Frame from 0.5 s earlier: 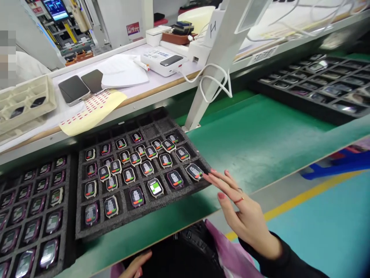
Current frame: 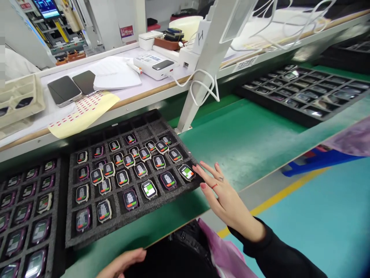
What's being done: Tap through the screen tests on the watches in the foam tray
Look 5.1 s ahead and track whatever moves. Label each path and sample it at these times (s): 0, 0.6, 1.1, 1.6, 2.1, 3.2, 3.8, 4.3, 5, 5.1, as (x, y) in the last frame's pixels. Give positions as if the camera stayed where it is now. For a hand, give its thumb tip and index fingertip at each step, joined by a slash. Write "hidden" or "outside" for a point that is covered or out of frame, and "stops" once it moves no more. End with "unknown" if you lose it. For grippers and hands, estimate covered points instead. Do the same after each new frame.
right hand: (202, 183)/(195, 165) (179, 175)/(168, 161) (159, 180)/(149, 169) (132, 194)/(124, 182) (104, 212)/(100, 201) (102, 232)/(83, 220) (81, 213)/(80, 204) (101, 207)/(97, 196) (135, 202)/(120, 188) (137, 209)/(121, 196)

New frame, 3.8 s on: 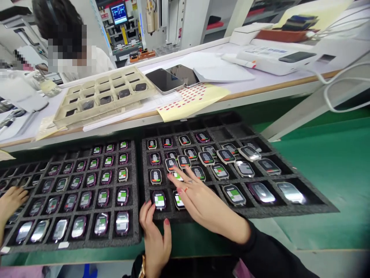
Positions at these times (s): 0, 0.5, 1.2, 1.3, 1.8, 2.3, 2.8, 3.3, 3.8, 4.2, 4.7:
left hand: (160, 219)/(153, 205) (160, 218)/(153, 203) (161, 216)/(152, 202) (162, 216)/(151, 202) (183, 220)/(180, 213) (210, 223)/(219, 217) (210, 221)/(218, 216) (211, 221)/(218, 217) (201, 228)/(214, 221) (203, 229)/(215, 222) (210, 234)/(219, 226)
right hand: (179, 190)/(166, 181) (198, 191)/(184, 179) (242, 199)/(225, 179) (245, 208)/(229, 187) (319, 222)/(293, 198) (336, 212)/(316, 190) (340, 213)/(304, 200) (333, 189)/(299, 175) (297, 160)/(269, 144) (264, 164)/(239, 154) (237, 168)/(216, 163)

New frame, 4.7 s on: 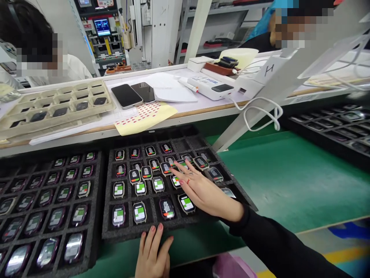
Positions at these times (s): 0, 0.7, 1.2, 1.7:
right hand: (181, 180)/(169, 175) (152, 187)/(144, 180) (182, 171)/(172, 155) (183, 166)/(175, 156)

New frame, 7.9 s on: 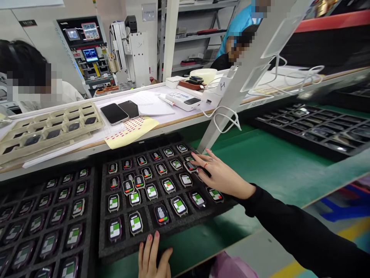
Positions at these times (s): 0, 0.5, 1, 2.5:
silver smartwatch: (190, 165) (191, 165) (191, 161) (163, 144)
right hand: (199, 168)/(189, 151) (196, 169)/(191, 155) (187, 167)/(185, 157) (166, 165)/(158, 166)

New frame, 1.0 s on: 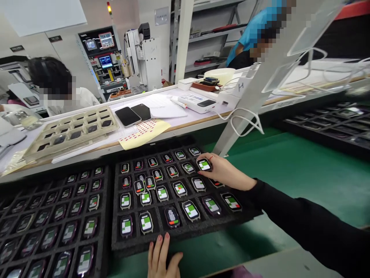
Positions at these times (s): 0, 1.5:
silver smartwatch: (204, 164) (174, 146)
right hand: (199, 170)/(197, 161) (177, 168)/(168, 168)

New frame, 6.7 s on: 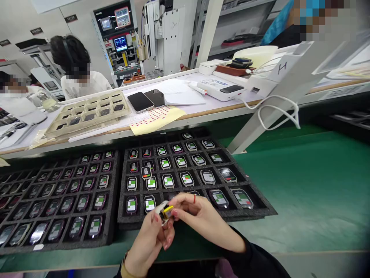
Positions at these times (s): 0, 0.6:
left hand: (156, 211)/(172, 207) (157, 224)/(168, 203)

